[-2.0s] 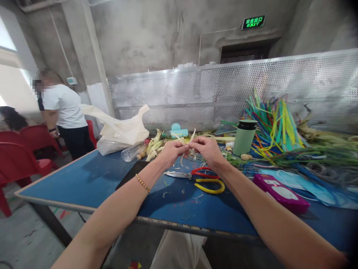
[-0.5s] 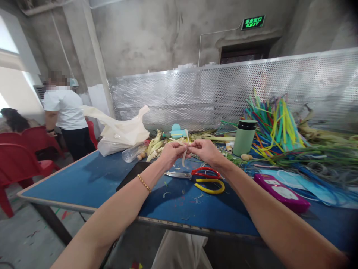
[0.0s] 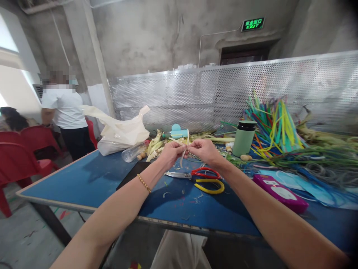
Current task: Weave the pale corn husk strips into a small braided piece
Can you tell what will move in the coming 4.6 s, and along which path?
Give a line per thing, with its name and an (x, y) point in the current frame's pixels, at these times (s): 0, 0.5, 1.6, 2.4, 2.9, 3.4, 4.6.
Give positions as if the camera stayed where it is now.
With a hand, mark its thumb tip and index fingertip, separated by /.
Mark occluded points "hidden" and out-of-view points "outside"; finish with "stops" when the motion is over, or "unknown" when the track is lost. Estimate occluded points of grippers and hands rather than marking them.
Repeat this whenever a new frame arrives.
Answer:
left hand: (191, 145)/(188, 151) (192, 147)/(190, 151) (192, 147)/(192, 150) (189, 146)/(189, 142) (189, 142)/(190, 141) (188, 143)/(187, 144) (191, 143)/(190, 144)
right hand: (187, 150)/(188, 152) (188, 145)/(188, 146) (190, 143)/(191, 147) (186, 146)/(188, 152) (184, 145)/(192, 151) (183, 147)/(191, 151) (190, 141)/(190, 140)

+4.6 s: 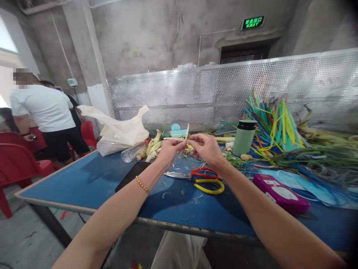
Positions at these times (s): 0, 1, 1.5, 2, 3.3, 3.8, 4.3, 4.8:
pale corn husk braid: (186, 141) (186, 141) (189, 141) (187, 144) (186, 145) (188, 145) (192, 152) (191, 152)
left hand: (190, 143)/(189, 144) (189, 145)/(188, 145) (191, 143)/(187, 148) (192, 146)/(187, 151) (189, 147)/(184, 150) (189, 150)/(188, 150) (193, 154)/(194, 157) (196, 154)/(192, 158)
right hand: (189, 141)/(189, 140) (187, 142)/(189, 145) (189, 140)/(192, 144) (189, 141)/(192, 144) (186, 142)/(191, 145) (198, 134)/(197, 135) (192, 144)/(194, 147) (190, 145)/(192, 149)

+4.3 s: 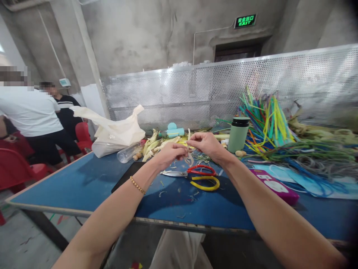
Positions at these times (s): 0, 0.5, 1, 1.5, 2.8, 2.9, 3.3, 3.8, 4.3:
pale corn husk braid: (189, 149) (187, 150) (185, 150) (182, 148) (182, 140) (182, 141) (185, 143) (183, 149) (177, 144)
left hand: (189, 152)/(190, 155) (192, 152)/(189, 156) (185, 154)/(184, 155) (182, 146)/(182, 147) (183, 139)/(182, 140) (184, 140)/(183, 141) (186, 143)/(185, 146) (186, 150)/(184, 152) (179, 142)/(177, 143)
right hand: (188, 142)/(190, 145) (186, 143)/(188, 147) (186, 144)/(188, 145) (185, 145)/(183, 147) (186, 140)/(186, 143) (183, 142)/(184, 146) (185, 144)/(187, 149) (185, 149)/(186, 153) (181, 150)/(176, 151)

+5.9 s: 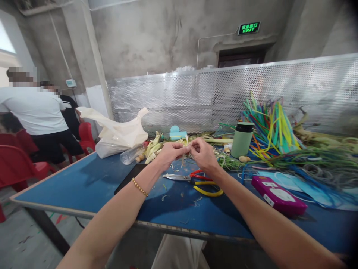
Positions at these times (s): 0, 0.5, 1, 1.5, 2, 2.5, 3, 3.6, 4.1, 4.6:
pale corn husk braid: (188, 147) (188, 147) (188, 147) (189, 146) (189, 146) (183, 145) (181, 147) (184, 151) (186, 154) (187, 154)
left hand: (192, 148)/(188, 153) (192, 150)/(186, 154) (190, 150)/(188, 152) (191, 149)/(190, 152) (193, 150)/(187, 154) (187, 147)/(183, 150) (183, 147)/(180, 151) (186, 155)/(184, 158) (191, 160)/(185, 163) (193, 158)/(187, 161)

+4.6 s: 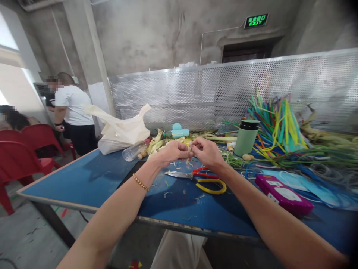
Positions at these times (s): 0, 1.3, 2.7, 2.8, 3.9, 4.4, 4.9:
left hand: (196, 155)/(190, 158) (192, 153)/(187, 157) (189, 150)/(187, 151) (189, 150)/(187, 151) (190, 149)/(188, 149) (191, 151)/(188, 153) (192, 152)/(189, 154)
right hand: (192, 146)/(191, 149) (195, 148)/(193, 149) (192, 144)/(193, 144) (193, 142)/(194, 144) (191, 145)/(194, 145) (187, 151)/(185, 151) (190, 147)/(190, 148)

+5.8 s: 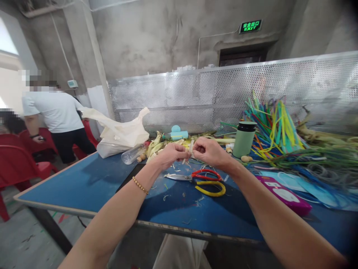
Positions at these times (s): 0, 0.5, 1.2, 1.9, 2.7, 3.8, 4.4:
left hand: (194, 155)/(187, 160) (194, 156)/(186, 160) (194, 157)/(187, 161) (191, 161)/(186, 164) (191, 164)/(186, 165) (194, 153)/(191, 156) (194, 156)/(191, 155)
right hand: (196, 152)/(195, 154) (195, 153)/(194, 156) (192, 153)/(192, 155) (193, 150)/(189, 152) (188, 152)/(187, 153) (192, 146)/(190, 148) (191, 148)/(190, 151)

